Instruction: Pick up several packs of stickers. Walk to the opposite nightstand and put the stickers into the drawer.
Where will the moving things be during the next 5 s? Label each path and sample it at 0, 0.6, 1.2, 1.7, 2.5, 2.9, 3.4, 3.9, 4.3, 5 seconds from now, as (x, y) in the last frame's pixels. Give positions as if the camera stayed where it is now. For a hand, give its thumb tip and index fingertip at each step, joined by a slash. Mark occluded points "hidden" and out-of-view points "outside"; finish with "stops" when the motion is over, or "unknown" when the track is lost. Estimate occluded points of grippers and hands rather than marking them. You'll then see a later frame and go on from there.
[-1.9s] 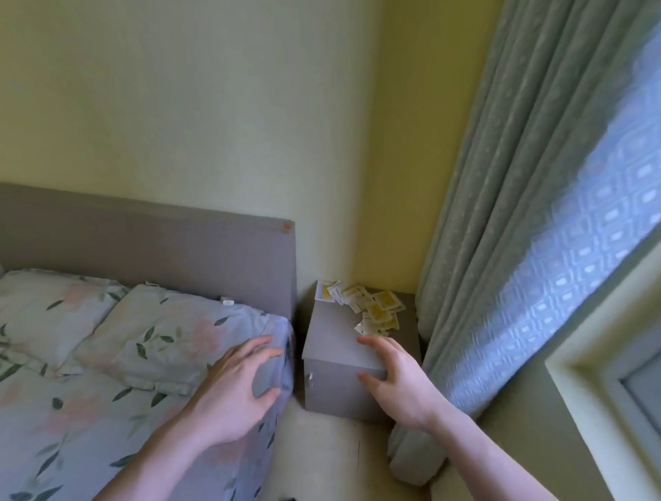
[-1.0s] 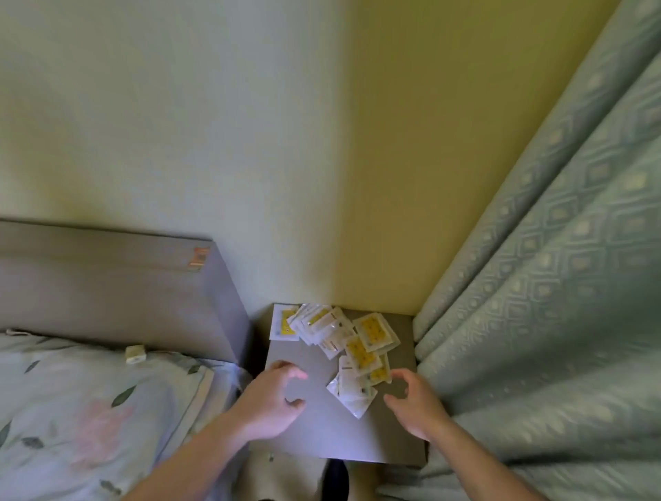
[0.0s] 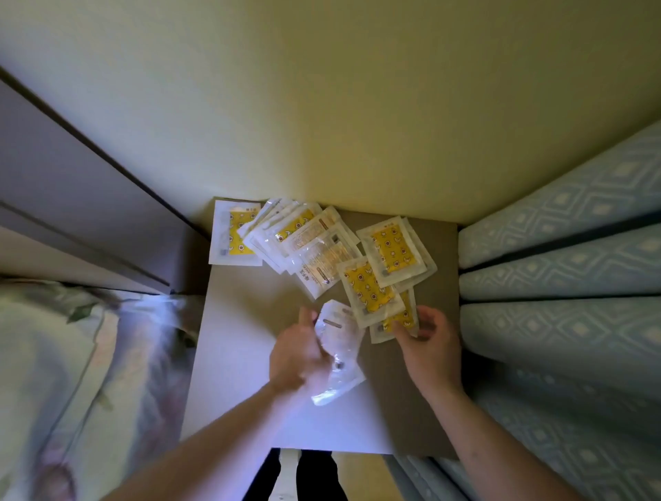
bunch of white-backed sticker packs: (338, 351) (294, 346) (294, 345) (296, 345) (294, 346) (271, 366) (230, 401) (193, 479) hidden hidden
bunch of yellow sticker packs: (380, 284) (372, 318) (371, 333) (375, 271) (365, 300) (384, 352) (349, 406) (350, 420) outside hidden
left hand: (328, 354)/(318, 317) (288, 349)/(276, 320) (288, 353)/(276, 329) (288, 352)/(276, 326) (287, 350)/(275, 316) (254, 366)/(253, 340) (209, 404)/(203, 389) (180, 487)/outside unknown
right hand: (391, 320)/(411, 310) (385, 343)/(387, 341) (398, 323)/(402, 320) (392, 259)/(401, 261) (383, 298)/(400, 289) (413, 349)/(403, 351) (370, 409)/(369, 412) (371, 423)/(368, 427) outside unknown

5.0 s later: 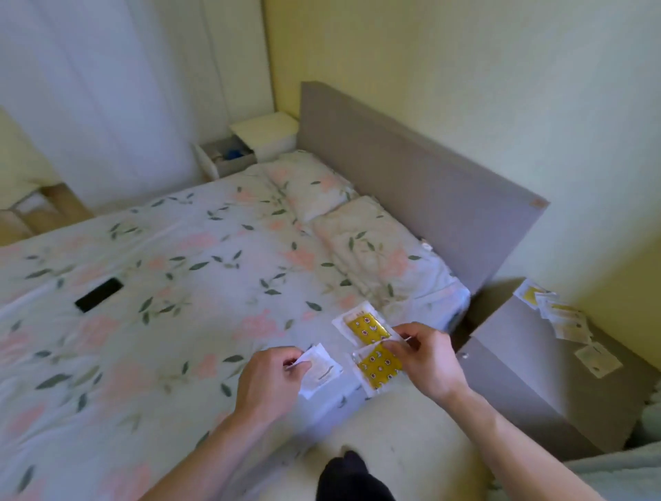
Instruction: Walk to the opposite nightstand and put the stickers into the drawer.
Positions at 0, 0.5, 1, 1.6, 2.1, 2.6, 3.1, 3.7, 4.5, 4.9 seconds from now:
bunch of white-backed sticker packs: (318, 370) (51, 412) outside outside outside outside outside outside outside outside
bunch of yellow sticker packs: (372, 348) (137, 384) outside outside outside outside outside outside outside outside
left hand: (303, 362)/(292, 371) (44, 412)/(34, 421) outside outside outside outside outside outside outside outside
right hand: (387, 343)/(389, 344) (155, 374)/(147, 374) outside outside outside outside outside outside outside outside

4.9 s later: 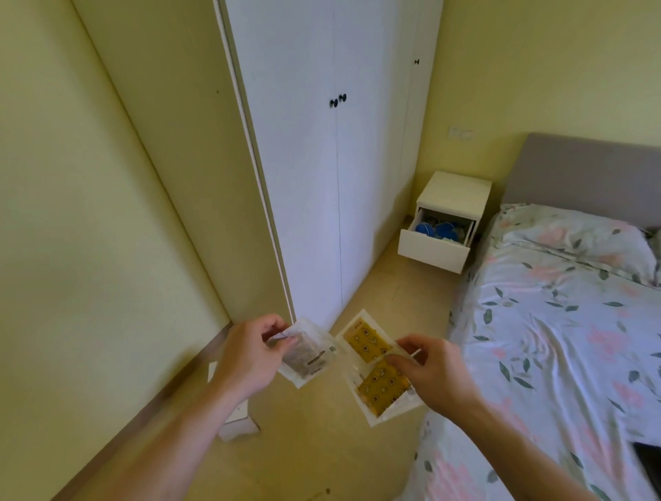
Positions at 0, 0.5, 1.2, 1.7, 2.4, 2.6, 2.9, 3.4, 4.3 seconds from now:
bunch of white-backed sticker packs: (307, 351) (317, 225) (421, 171) (436, 149) (447, 144) (447, 146) (442, 156) (434, 189) (429, 206)
bunch of yellow sticker packs: (376, 368) (376, 271) (460, 221) (476, 190) (483, 176) (479, 179) (469, 190) (455, 221) (457, 224)
left hand: (296, 335)/(289, 342) (326, 246)/(323, 245) (413, 194)/(412, 196) (420, 174)/(421, 176) (436, 169)/(435, 169) (433, 172)/(433, 173) (427, 181)/(426, 182) (426, 213)/(426, 212) (418, 228)/(420, 229)
right hand: (389, 354)/(387, 352) (389, 265)/(387, 264) (474, 218)/(471, 215) (488, 188)/(486, 187) (492, 174)/(490, 173) (487, 177)/(485, 176) (477, 188)/(475, 188) (463, 219)/(460, 219) (463, 222)/(461, 222)

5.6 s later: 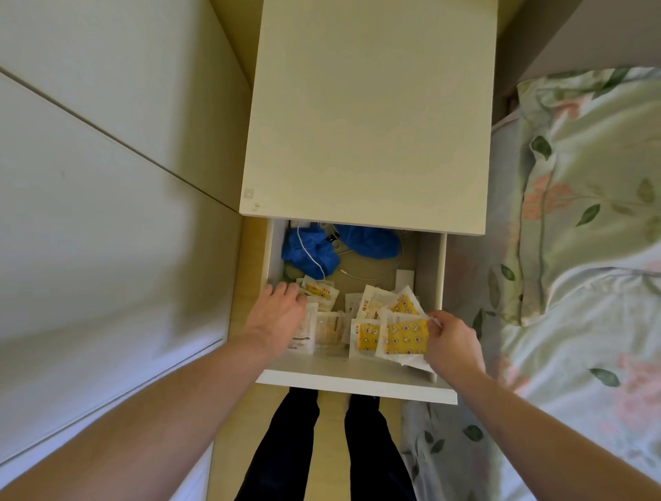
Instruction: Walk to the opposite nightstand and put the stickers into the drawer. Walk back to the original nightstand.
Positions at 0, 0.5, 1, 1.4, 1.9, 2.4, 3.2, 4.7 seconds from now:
bunch of white-backed sticker packs: (303, 331) (303, 335) (269, 323) (269, 323) (269, 323) (269, 323) (269, 323) hidden
bunch of yellow sticker packs: (405, 333) (402, 340) (365, 325) (375, 320) (378, 322) (351, 325) (277, 319) hidden
left hand: (282, 323)/(298, 293) (288, 321)/(309, 290) (271, 313)/(283, 283) (269, 319)/(282, 297) (303, 306)/(316, 285) (275, 306)/(289, 283) (241, 311)/(258, 286) unknown
right hand: (436, 321)/(423, 318) (433, 362)/(420, 355) (391, 307)/(381, 305) (389, 343)/(380, 333) (403, 369)/(389, 364) (378, 321)/(373, 333) (299, 350)/(287, 342) unknown

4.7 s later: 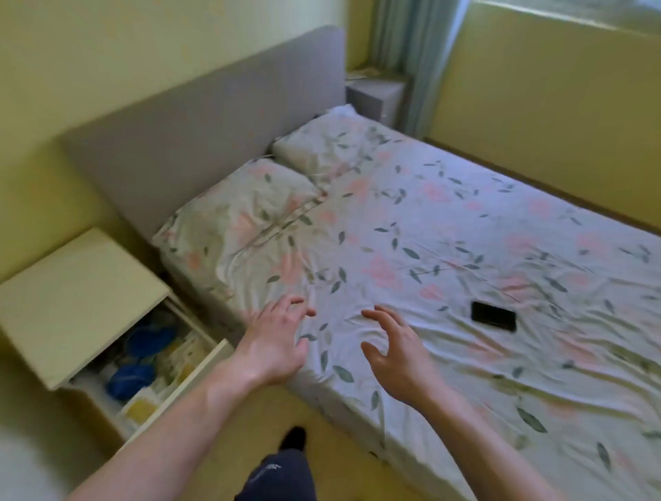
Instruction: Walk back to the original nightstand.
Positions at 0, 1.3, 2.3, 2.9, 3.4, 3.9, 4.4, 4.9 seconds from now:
left hand: (307, 335)/(315, 308) outside outside outside outside outside outside outside
right hand: (364, 339)/(362, 308) outside outside outside outside outside outside outside

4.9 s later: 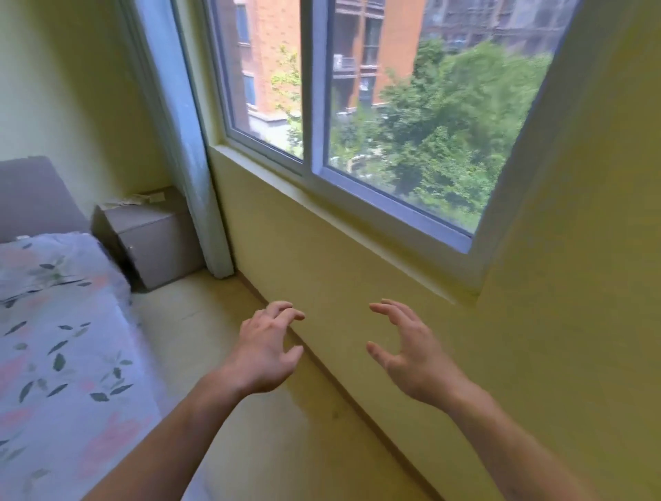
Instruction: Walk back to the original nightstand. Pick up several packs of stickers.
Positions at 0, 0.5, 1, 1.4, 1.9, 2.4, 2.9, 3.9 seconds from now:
left hand: (304, 344)/(305, 313) (195, 280)/(186, 260) (148, 202)/(143, 189) (139, 173)/(136, 163) (112, 156)/(107, 149) (96, 150)/(95, 144) (109, 157)/(107, 156) (127, 197)/(123, 194)
right hand: (368, 343)/(370, 304) (252, 246)/(244, 223) (194, 187)/(188, 172) (167, 163)/(163, 152) (138, 146)/(133, 139) (126, 144)/(124, 138) (133, 151)/(134, 149) (153, 198)/(163, 194)

